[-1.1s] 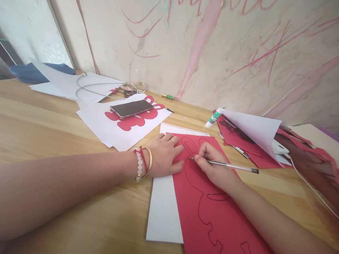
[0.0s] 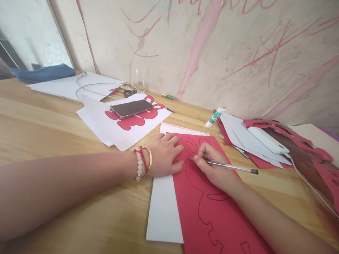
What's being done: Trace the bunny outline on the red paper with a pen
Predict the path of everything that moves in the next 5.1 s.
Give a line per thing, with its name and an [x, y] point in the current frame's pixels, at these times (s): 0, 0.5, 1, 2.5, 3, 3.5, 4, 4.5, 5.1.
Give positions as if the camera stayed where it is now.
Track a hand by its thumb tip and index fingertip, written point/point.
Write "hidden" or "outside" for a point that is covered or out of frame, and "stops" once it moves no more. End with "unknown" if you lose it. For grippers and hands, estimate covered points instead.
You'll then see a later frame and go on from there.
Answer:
clear ballpoint pen: [224, 165] [223, 165] [227, 164] [223, 166] [223, 166] [229, 160] stops
black smartphone: [132, 108] [132, 108] [132, 108] [132, 108] [132, 108] [132, 108] [138, 106] [140, 108] [145, 111]
left hand: [183, 162]/[179, 154] [183, 161]/[179, 154] [182, 162]/[179, 153] [183, 162]/[179, 153] [183, 162]/[179, 153] [180, 152]/[177, 147] [142, 113]/[136, 97] [145, 114]/[139, 100] [150, 119]/[143, 102]
right hand: [195, 157]/[203, 161] [194, 158]/[202, 161] [196, 155]/[204, 160] [193, 159]/[202, 163] [194, 159]/[202, 163] [200, 151]/[210, 158] stops

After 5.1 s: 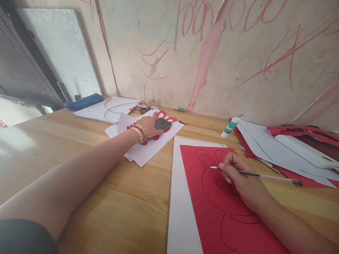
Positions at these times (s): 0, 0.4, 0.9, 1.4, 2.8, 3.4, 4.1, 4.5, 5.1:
black smartphone: [159, 125] [162, 123] [165, 116] [166, 115] [166, 115] [165, 116] [165, 117] [164, 118] [163, 120]
left hand: [164, 132]/[157, 116] [165, 132]/[161, 109] [168, 127]/[160, 100] [168, 126]/[160, 98] [169, 128]/[162, 100] [168, 127]/[162, 101] [167, 129]/[162, 101] [167, 129]/[161, 102] [165, 130]/[160, 104]

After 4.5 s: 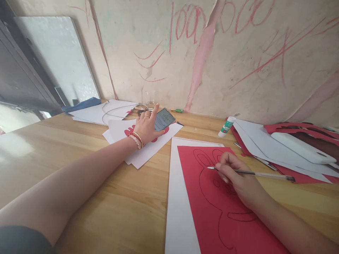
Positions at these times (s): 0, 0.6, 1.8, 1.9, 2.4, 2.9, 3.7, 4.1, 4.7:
clear ballpoint pen: [249, 173] [250, 173] [247, 173] [246, 174] [241, 179] stops
black smartphone: [161, 120] [160, 122] [156, 125] [151, 131] stops
left hand: [165, 130]/[158, 104] [163, 131]/[157, 106] [164, 125]/[156, 111] [174, 127]/[171, 119] [201, 218]/[184, 200] [199, 218]/[183, 202] [200, 218]/[183, 201] [200, 217]/[184, 199] [202, 217]/[185, 198]
right hand: [215, 163]/[227, 172] [214, 163]/[227, 171] [215, 163]/[226, 170] [214, 164]/[226, 171] [209, 169]/[220, 174] [209, 170]/[219, 175] [208, 170]/[219, 175] stops

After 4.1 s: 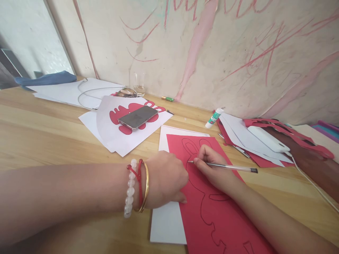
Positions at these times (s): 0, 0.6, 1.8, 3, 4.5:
clear ballpoint pen: [223, 166] [223, 166] [222, 167] [199, 156] [199, 153]
black smartphone: [138, 116] [138, 116] [138, 116] [143, 112] [250, 78]
left hand: [184, 201]/[170, 186] [186, 200]/[171, 184] [183, 200]/[169, 186] [146, 126]/[138, 103] [215, 139]/[217, 94]
right hand: [195, 159]/[203, 163] [194, 161]/[202, 165] [193, 164]/[203, 165] [211, 149]/[202, 145] [226, 99]/[233, 88]

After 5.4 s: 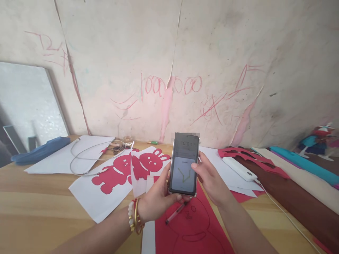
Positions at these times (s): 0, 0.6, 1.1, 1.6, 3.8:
black smartphone: [184, 164] [182, 163] [178, 159] [178, 159] [135, 166]
left hand: [187, 196]/[180, 164] [184, 197]/[181, 167] [182, 190]/[176, 160] [182, 192]/[176, 160] [151, 197]/[147, 201]
right hand: [191, 161]/[186, 152] [180, 171]/[192, 146] [180, 181]/[178, 155] [178, 183]/[177, 154] unknown

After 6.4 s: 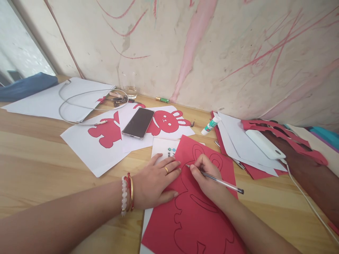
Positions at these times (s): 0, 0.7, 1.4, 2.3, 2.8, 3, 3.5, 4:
clear ballpoint pen: [215, 179] [214, 179] [219, 173] [219, 173] [216, 179] stops
black smartphone: [138, 123] [138, 123] [142, 120] [114, 119] stops
left hand: [178, 194]/[181, 172] [179, 194]/[182, 173] [156, 142]/[150, 116] [135, 135]/[130, 115] [176, 217]/[179, 192] [177, 216]/[180, 193] [173, 198]/[180, 193] [172, 200]/[179, 179]

